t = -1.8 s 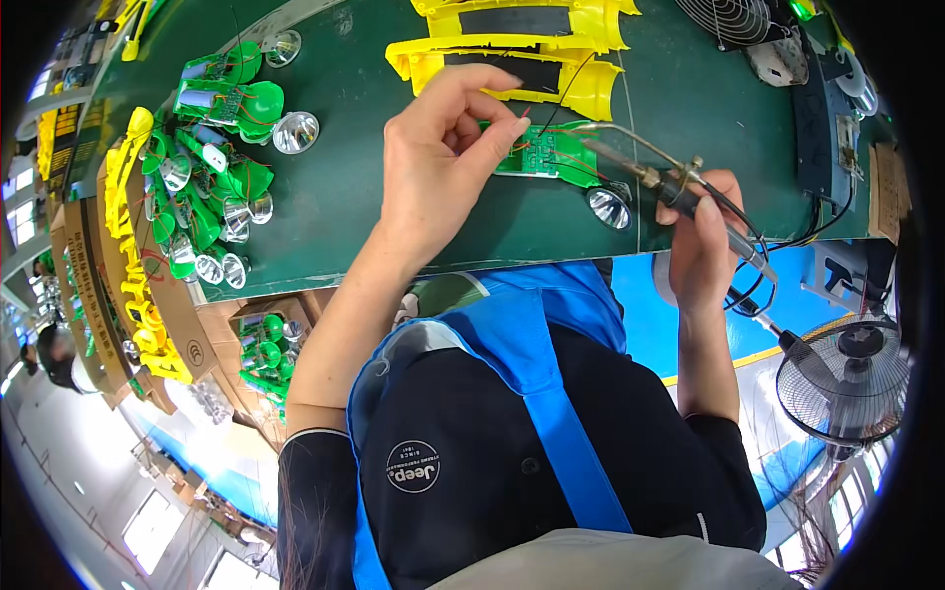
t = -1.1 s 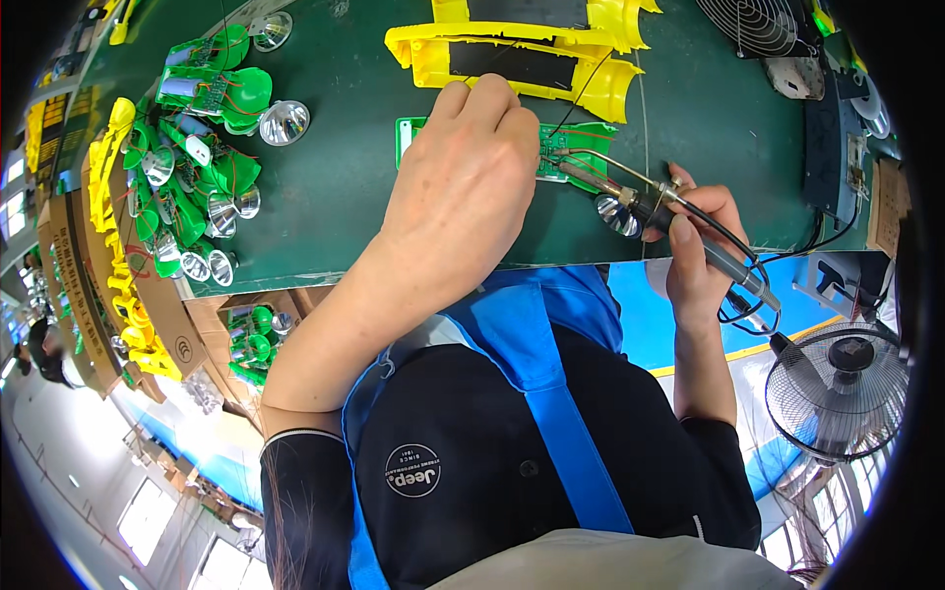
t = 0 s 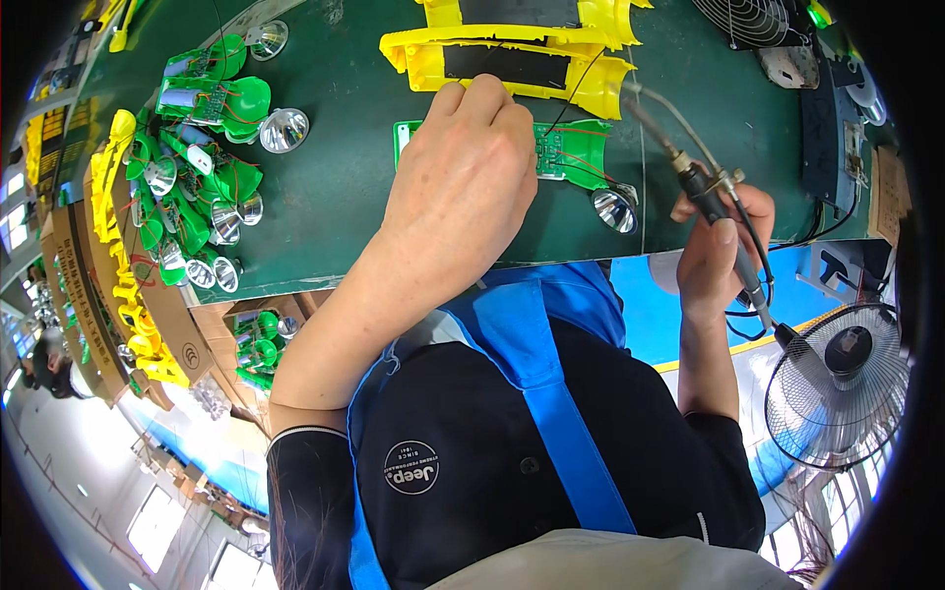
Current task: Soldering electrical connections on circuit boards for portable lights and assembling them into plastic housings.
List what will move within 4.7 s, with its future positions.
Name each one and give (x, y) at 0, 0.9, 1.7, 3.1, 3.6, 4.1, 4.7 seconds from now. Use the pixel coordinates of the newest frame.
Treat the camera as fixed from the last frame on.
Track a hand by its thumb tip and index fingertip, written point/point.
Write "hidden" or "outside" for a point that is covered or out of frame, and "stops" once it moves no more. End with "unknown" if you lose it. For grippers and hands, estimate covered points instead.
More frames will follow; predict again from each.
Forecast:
soldering iron with solder feed tube: (703, 192) (677, 147) (673, 151) (674, 162) (730, 143) (664, 119) (696, 163)
green light housing with circuit board and reflector: (540, 153) (540, 153) (540, 153) (540, 153) (540, 153) (570, 209) (560, 210)
yellow housing with solar panel: (514, 69) (562, 120) (580, 140) (580, 140) (580, 140) (574, 143) (606, 157)
left hand: (514, 156)/(510, 147) (483, 94)/(483, 91) (514, 128)/(509, 120) (510, 127)/(506, 122) (527, 145)/(541, 130) (575, 170)/(582, 163) (557, 155)/(553, 148)
right hand: (728, 224)/(722, 186) (646, 150)/(668, 116) (681, 136)/(674, 135) (696, 157)/(686, 147) (752, 166)/(745, 139) (686, 127)/(669, 97) (704, 148)/(695, 149)

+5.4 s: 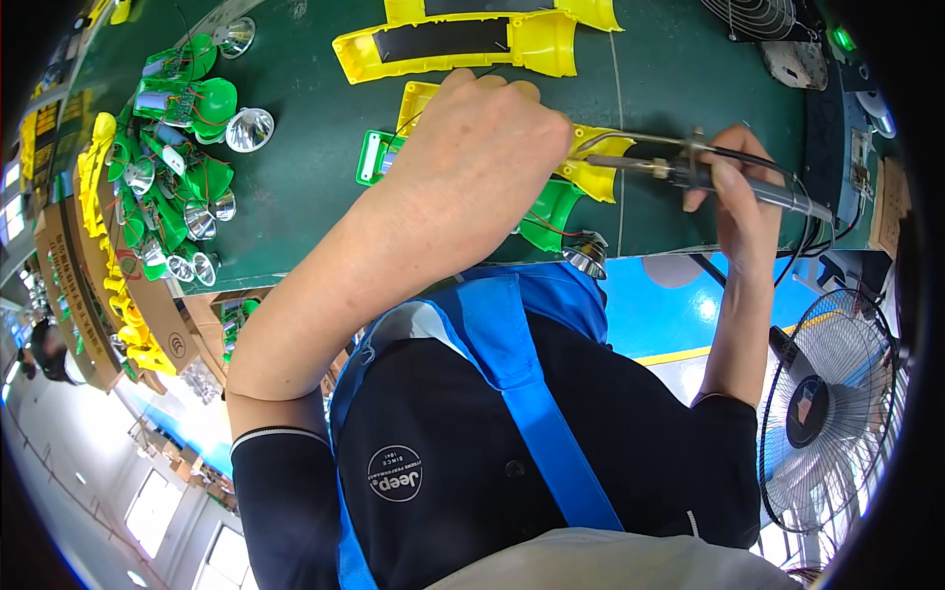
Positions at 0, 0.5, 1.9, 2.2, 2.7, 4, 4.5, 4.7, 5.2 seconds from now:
soldering iron with solder feed tube: (697, 176) (722, 164) (655, 183) (639, 199) (651, 203) (614, 45) (692, 98) (665, 103) (589, 45)
green light housing with circuit board and reflector: (539, 211) (539, 211) (539, 211) (539, 211) (539, 211) (497, 207) outside outside outside
yellow housing with solar panel: (579, 155) (579, 155) (579, 155) (579, 155) (579, 155) (472, 163) outside outside outside
yellow housing with solar panel: (450, 43) (450, 43) (450, 43) (450, 43) (450, 43) (446, 43) (525, 74) (514, 81) (458, 53)
green light housing with circuit board and reflector: (186, 102) (186, 102) (186, 102) (186, 102) (186, 102) (186, 102) (186, 102) (186, 102) (224, 80)
right hand: (719, 161)/(703, 155) (757, 165)/(732, 153) (684, 166)/(666, 162) (658, 182)/(653, 176) (665, 195)/(659, 178) (590, 56)/(607, 12) (673, 144)/(707, 95) (633, 144)/(664, 94) (562, 68)/(574, 15)

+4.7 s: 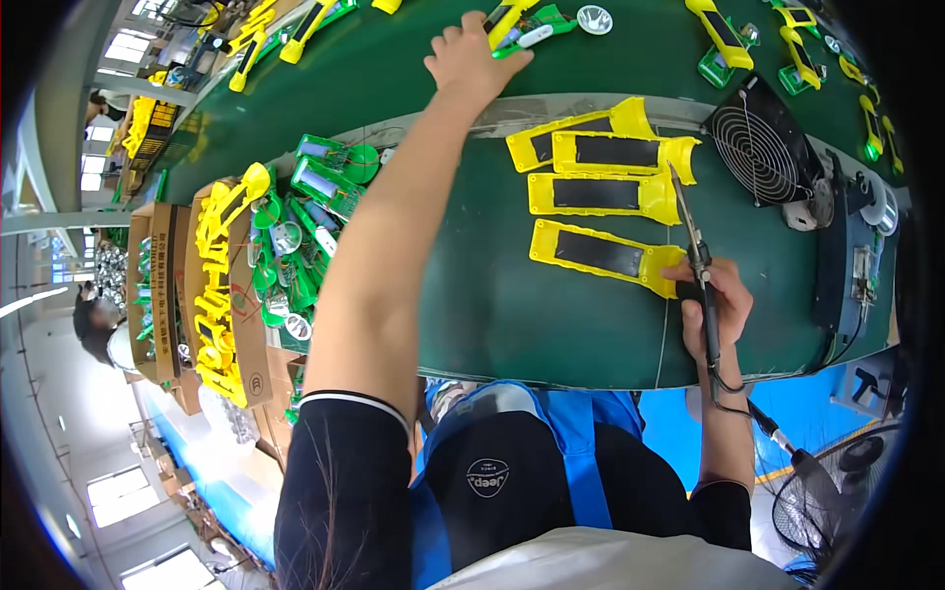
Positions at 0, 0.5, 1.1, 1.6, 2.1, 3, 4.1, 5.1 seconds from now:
soldering iron with solder feed tube: (701, 273) (657, 231) (763, 310) (697, 337) (701, 330) (672, 352) (675, 347) (692, 247)
green light housing with circuit board and reflector: (534, 29) (517, 48) hidden hidden hidden hidden hidden hidden
yellow housing with solar panel: (605, 255) (571, 230) stops
green light housing with circuit board and reflector: (325, 186) (380, 181) (572, 305) (597, 310) (550, 329) stops
left hand: (513, 62)/(478, 25) (339, 190)/(358, 151) (544, 316)/(552, 288) (579, 316)/(585, 309) (579, 318)/(578, 309) (566, 319)/(567, 309) stops
right hand: (677, 304)/(702, 266) (637, 247)/(650, 208) (771, 343)/(778, 312) (718, 338)/(709, 330) (724, 331)/(712, 323) (682, 351)/(688, 337) (686, 351)/(690, 337) (691, 268)/(704, 229)

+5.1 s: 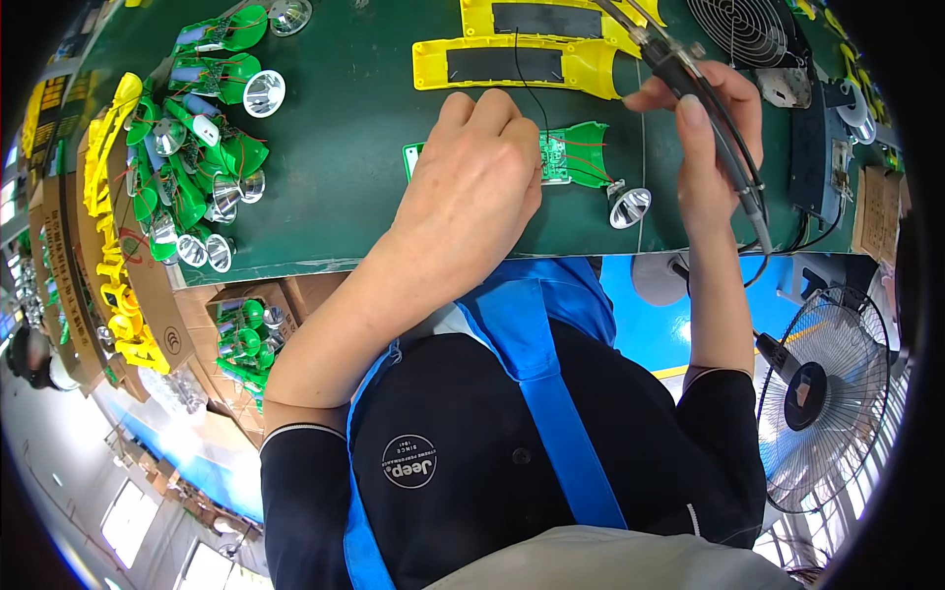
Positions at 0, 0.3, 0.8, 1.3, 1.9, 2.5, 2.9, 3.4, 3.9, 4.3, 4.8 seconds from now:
soldering iron with solder feed tube: (679, 81) (632, 77) (675, 141) (677, 128) (662, 136) (654, 140) (656, 145) (679, 142) (718, 137) (652, 95) (696, 150)
yellow housing with solar panel: (512, 65) (515, 66) (586, 124) (587, 124) (588, 127) (588, 127) (588, 127) (588, 127) (588, 127) (567, 124) (557, 125)
green light housing with circuit board and reflector: (549, 156) (549, 156) (549, 156) (549, 156) (549, 156) (549, 156) (549, 156) (549, 156) (549, 156) (578, 199) (541, 188)
left hand: (517, 171)/(517, 165) (468, 102)/(452, 97) (527, 85)/(532, 82) (487, 120)/(504, 105) (516, 114)/(515, 115) (514, 119)/(515, 118) (512, 119)/(509, 118) (517, 117)/(516, 118) (536, 154)/(542, 150) (582, 174)/(594, 165) (550, 132)/(548, 132)
right hand: (684, 102)/(691, 66) (614, 90)/(633, 45) (673, 172)/(686, 131) (698, 124)/(689, 115) (667, 119)/(663, 120) (665, 122)/(659, 124) (667, 130)/(663, 130) (705, 142)/(686, 132) (734, 152)/(723, 125) (675, 108)/(659, 82) (716, 135)/(699, 137)

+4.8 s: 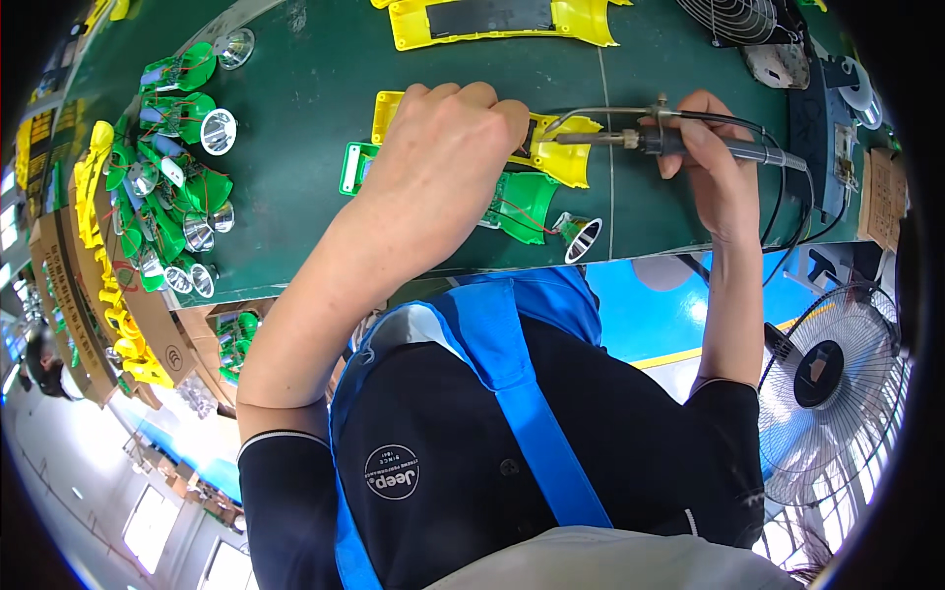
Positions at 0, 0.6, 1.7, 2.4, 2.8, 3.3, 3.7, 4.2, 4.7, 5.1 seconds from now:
soldering iron with solder feed tube: (672, 142) (652, 154) (681, 116) (649, 171) (621, 179) (620, 183) (637, 181) (704, 130) (654, 43) (684, 114)
yellow housing with solar panel: (524, 140) (524, 140) (524, 140) (524, 140) (524, 140) (524, 140) (524, 140) (524, 140) (479, 147) (329, 35)
yellow housing with solar panel: (498, 18) (498, 18) (498, 18) (498, 18) (498, 18) (498, 18) (498, 18) (498, 18) (489, 19) (545, 89)
green light housing with circuit board and reflector: (499, 202) (499, 202) (499, 202) (499, 202) (499, 202) (499, 202) (499, 202) (499, 202) (464, 210) (376, 61)
left hand: (501, 136)/(500, 136) (498, 138)/(496, 140) (358, 275)/(368, 259) (458, 203)/(452, 205) (456, 198)/(451, 199) (461, 197)/(452, 202) (461, 200)/(456, 201) (456, 199)/(460, 188) (419, 151)/(425, 117) (337, 132)/(269, 87)
right hand: (694, 124)/(676, 125) (661, 141)/(654, 140) (718, 123)/(682, 102) (676, 154)/(657, 151) (633, 161)/(627, 159) (628, 168)/(626, 159) (655, 164)/(639, 156) (745, 166)/(719, 115) (613, 22)/outside (664, 105)/(690, 70)

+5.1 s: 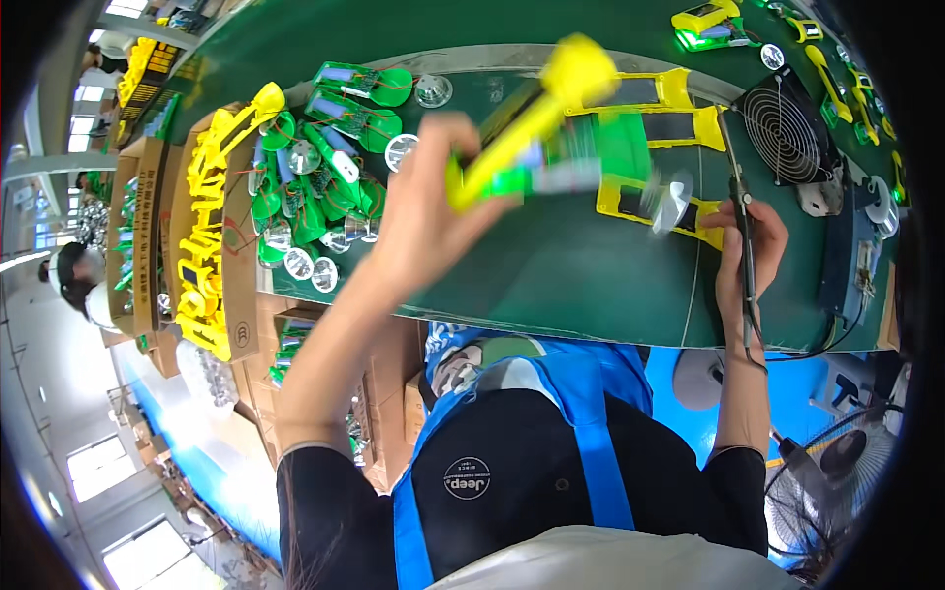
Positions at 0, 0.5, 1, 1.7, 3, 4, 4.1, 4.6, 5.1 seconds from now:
soldering iron with solder feed tube: (741, 236) (693, 219) (710, 181) (767, 297) (694, 303) (734, 239) (742, 251) (686, 210) (710, 239)
yellow housing with solar panel: (529, 125) outside outside hidden hidden hidden hidden hidden hidden
yellow housing with solar panel: (654, 208) (635, 204) (634, 172) (635, 176) (635, 176) (635, 176) (635, 176) (632, 185) (646, 226)
green light housing with circuit board and reflector: (561, 159) outside outside hidden hidden hidden hidden hidden hidden
green light housing with circuit board and reflector: (363, 83) (363, 83) (377, 89) (598, 246) (615, 252) (613, 254) (594, 261) (573, 260) (573, 260)
left hand: (503, 200)/(470, 144) outside (348, 88)/(371, 63) (557, 251)/(584, 222) (589, 258)/(595, 254) (589, 260)/(594, 250) (568, 263)/(570, 247) (592, 196)/(591, 194) (599, 210)/(598, 205)
right hand: (729, 229)/(749, 202) (674, 247)/(695, 209) (701, 198)/(715, 166) (774, 316)/(780, 294) (702, 302)/(705, 293) (737, 269)/(749, 236) (738, 274)/(758, 242) (674, 211)/(682, 188) (722, 229)/(714, 229)

